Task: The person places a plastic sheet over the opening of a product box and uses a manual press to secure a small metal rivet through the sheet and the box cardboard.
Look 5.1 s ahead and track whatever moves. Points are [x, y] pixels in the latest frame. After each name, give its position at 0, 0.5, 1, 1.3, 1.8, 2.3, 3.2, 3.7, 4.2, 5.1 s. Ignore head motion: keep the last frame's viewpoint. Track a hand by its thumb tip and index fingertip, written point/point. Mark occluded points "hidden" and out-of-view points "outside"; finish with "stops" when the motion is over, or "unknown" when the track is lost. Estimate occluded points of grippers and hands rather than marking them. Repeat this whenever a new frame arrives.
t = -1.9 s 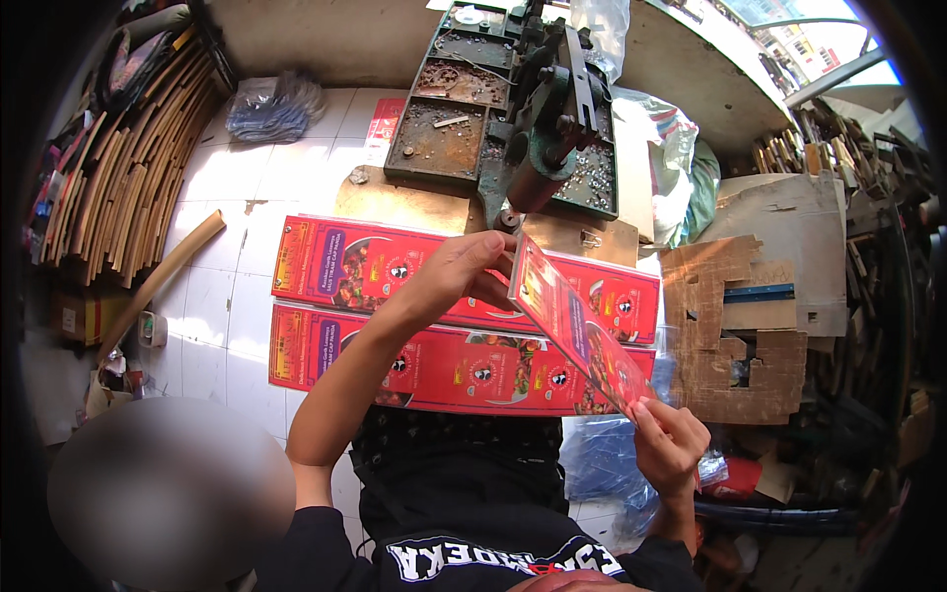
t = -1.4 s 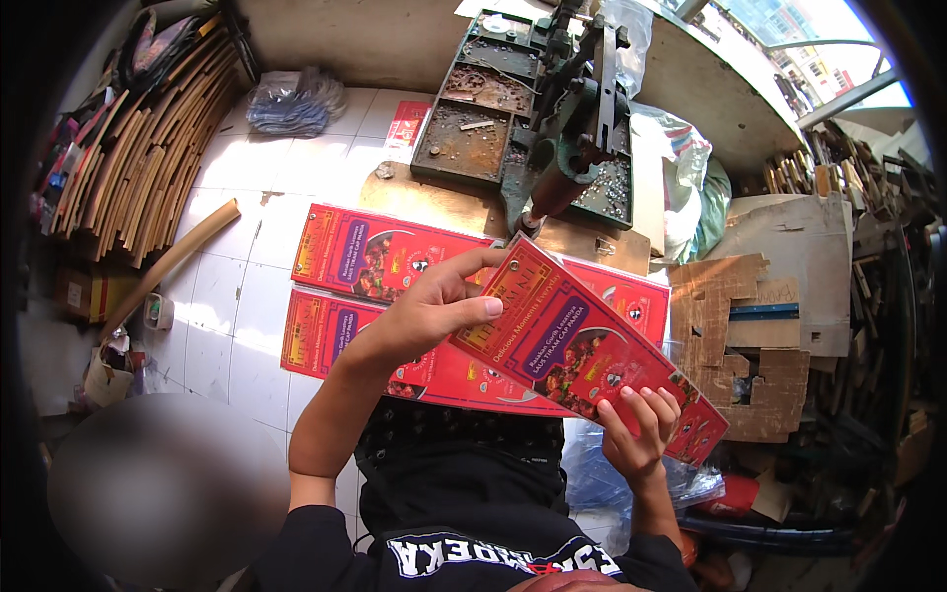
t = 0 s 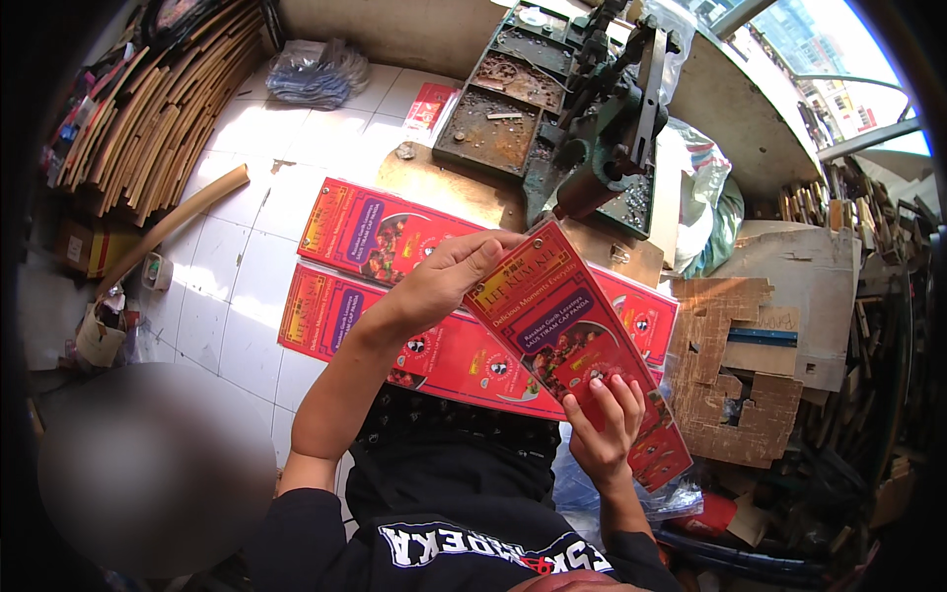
long red printed card in plastic sleeve: [580, 352] [579, 351] [572, 351] [568, 347] [575, 339] [570, 334] [530, 375] [529, 374] [512, 347] [508, 275]
left hand: [499, 241]/[532, 246] [495, 240]/[530, 243] [450, 221]/[513, 240] [446, 227]/[506, 238] [452, 259]/[476, 238] [396, 271]/[422, 239] [320, 333]/[322, 310] [294, 316]/[303, 312] [276, 295]/[289, 283] [316, 207]/[293, 180]
right hand: [578, 410]/[565, 399] [580, 411]/[564, 399] [571, 409]/[556, 398] [568, 405]/[553, 396] [603, 402]/[599, 382] [680, 399]/[716, 387] [669, 425]/[702, 404] [698, 414]/[701, 402] [715, 395]/[706, 381] [696, 330]/[706, 318]

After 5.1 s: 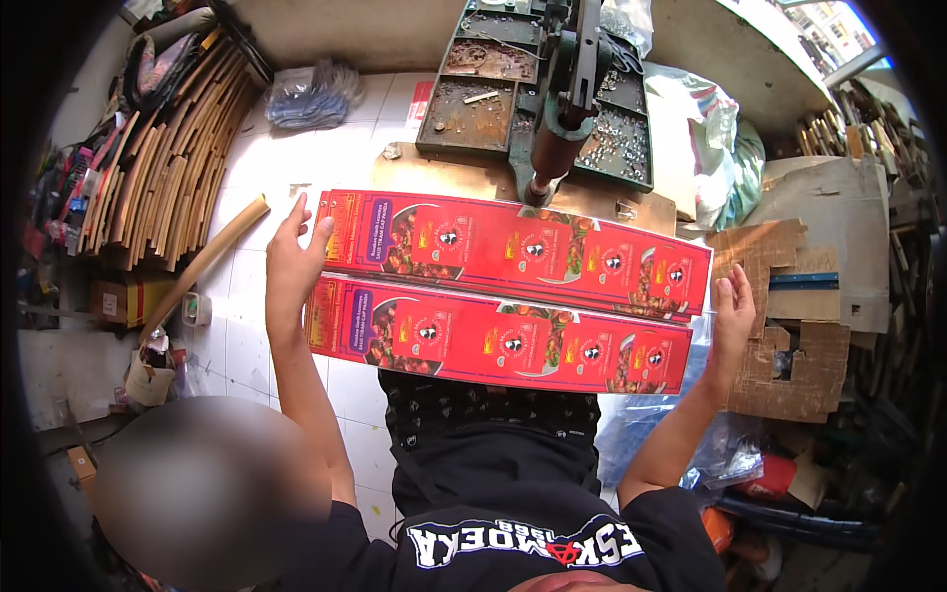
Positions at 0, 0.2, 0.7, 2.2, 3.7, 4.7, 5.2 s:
small bent metal wire hook: [624, 212] [624, 212] [624, 212] [624, 212] [568, 228] [555, 234] [529, 251]
left hand: [323, 220]/[299, 200] [347, 241]/[317, 216] [343, 254]/[310, 225] [333, 219]/[316, 195] [508, 185]/[505, 184] [452, 164]/[449, 145] [351, 244]/[321, 235]
right hand: [727, 284]/[737, 269] [707, 296]/[726, 281] [691, 310]/[714, 293] [702, 302]/[722, 280] [574, 230]/[570, 211] [557, 233]/[553, 226] [532, 245]/[530, 236]

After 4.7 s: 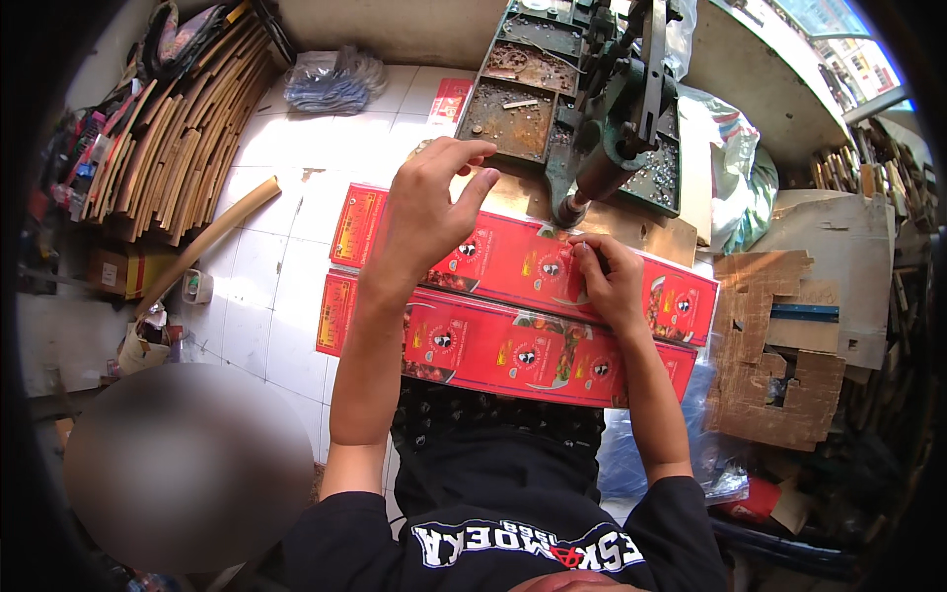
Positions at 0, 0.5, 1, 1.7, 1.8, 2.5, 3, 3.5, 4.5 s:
long red printed card in plastic sleeve: [530, 263] [524, 262] [517, 256] [549, 273] [554, 273] [564, 278] [580, 363] [578, 408] [570, 410]
small bent metal wire hook: [577, 249] [551, 264] [476, 237] [543, 250] [549, 251] [583, 257] [585, 316] [575, 339] [575, 344]
left hand: [489, 171]/[486, 151] [370, 241]/[337, 228] [365, 239]/[335, 229] [422, 248]/[386, 224] [426, 246]/[392, 221] [413, 250]/[404, 213] [508, 319]/[514, 279] [535, 364]/[545, 317] [538, 374]/[554, 331]
right hand: [580, 248]/[577, 241] [555, 258]/[554, 249] [477, 237]/[473, 226] [544, 252]/[542, 243] [551, 253]/[549, 244] [584, 257]/[579, 245] [583, 308]/[585, 299] [574, 337]/[579, 325] [579, 347]/[579, 341]

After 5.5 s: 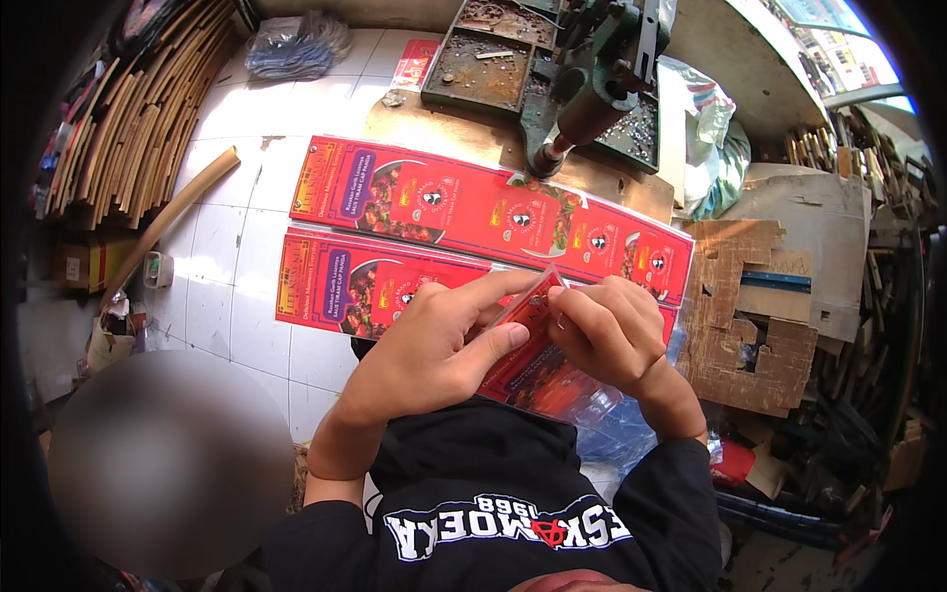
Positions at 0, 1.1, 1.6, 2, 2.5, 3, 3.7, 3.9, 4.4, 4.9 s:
long red printed card in plastic sleeve: [547, 370] [550, 377] [548, 376] [548, 376] [545, 378] [538, 377] [539, 379] [537, 379] [539, 383] [530, 379]
left hand: [507, 332]/[531, 279] [516, 337]/[533, 285] [515, 331]/[519, 299] [520, 329]/[524, 306] [517, 328]/[523, 297] [515, 323]/[516, 292] [516, 326]/[517, 294] [514, 327]/[518, 294] [522, 330]/[526, 296] [517, 326]/[524, 289]
right hand: [558, 302]/[560, 289] [552, 311]/[556, 297] [548, 313]/[555, 297] [550, 314]/[554, 297] [545, 310]/[541, 294] [544, 304]/[548, 292] [541, 312]/[543, 295] [539, 314]/[544, 294] [544, 316]/[548, 300] [543, 307]/[549, 297]

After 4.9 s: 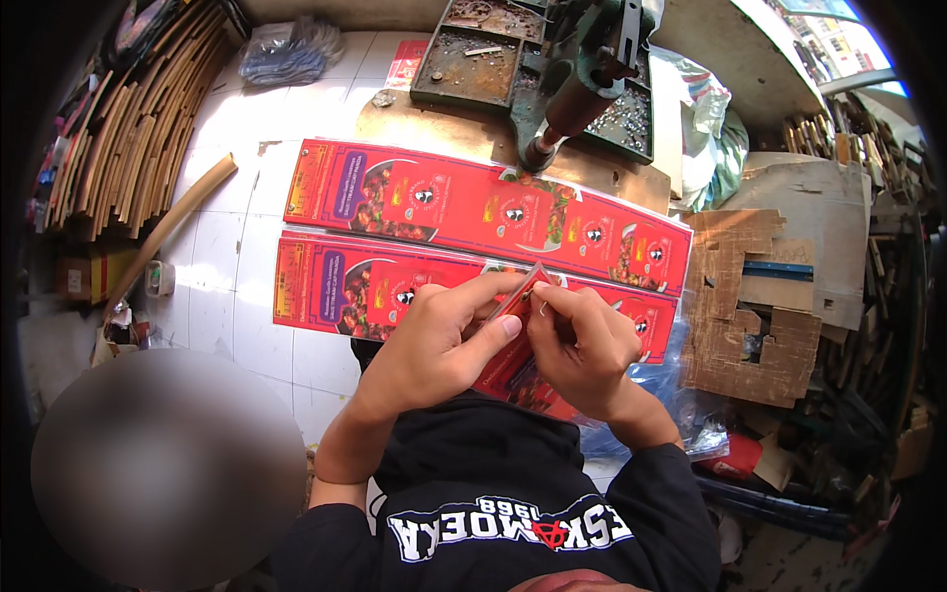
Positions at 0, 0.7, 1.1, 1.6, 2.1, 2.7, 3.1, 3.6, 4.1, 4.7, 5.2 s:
long red printed card in plastic sleeve: [527, 374] [543, 357] [543, 352] [531, 372] [525, 365] [529, 374] [542, 365] [539, 354] [537, 349] [538, 358] [540, 363]
small bent metal wire hook: [540, 305] [609, 304] [583, 316] [586, 382] [576, 325] [554, 329] [543, 317] [529, 304] [523, 291] [524, 297] [523, 303]
left hand: [511, 321]/[519, 284] [508, 317]/[519, 283] [475, 291]/[487, 274] [459, 286]/[458, 268] [490, 300]/[481, 266] [493, 334]/[484, 279] [479, 335]/[481, 297] [483, 333]/[482, 300] [492, 324]/[491, 297] [503, 326]/[498, 303] [502, 331]/[499, 309]
right hand: [538, 302]/[543, 291] [580, 289]/[591, 277] [569, 318]/[561, 314] [578, 379]/[568, 380] [578, 335]/[546, 316] [538, 325]/[540, 286] [527, 334]/[550, 297] [514, 319]/[542, 289] [526, 289]/[539, 265] [524, 293]/[537, 277] [523, 300]/[533, 283]

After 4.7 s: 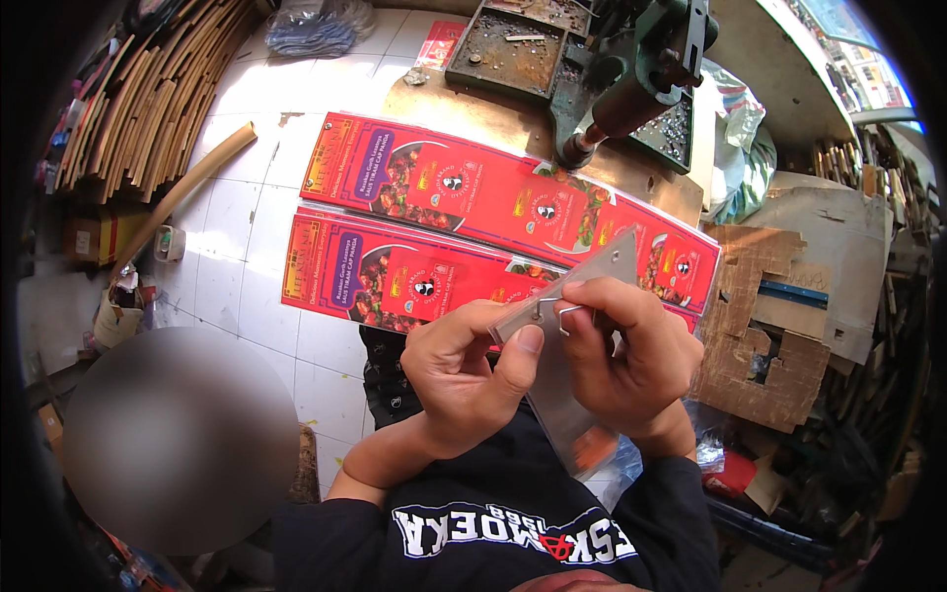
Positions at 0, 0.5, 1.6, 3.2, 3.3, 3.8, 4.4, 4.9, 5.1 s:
small bent metal wire hook: [559, 308] [557, 314] [567, 303] [575, 306] [574, 306] [589, 314] stops
left hand: [531, 334]/[527, 309] [529, 339]/[528, 315] [533, 331]/[531, 300] [555, 337]/[547, 296] [557, 340]/[548, 297] [560, 346]/[549, 301] stops
right hand: [559, 303]/[576, 289] [556, 309]/[571, 295] [556, 294]/[570, 282] [559, 297]/[587, 288] [558, 297]/[587, 289] [560, 303]/[597, 296] [571, 299]/[603, 297] [565, 300]/[596, 295] [568, 302]/[586, 295]

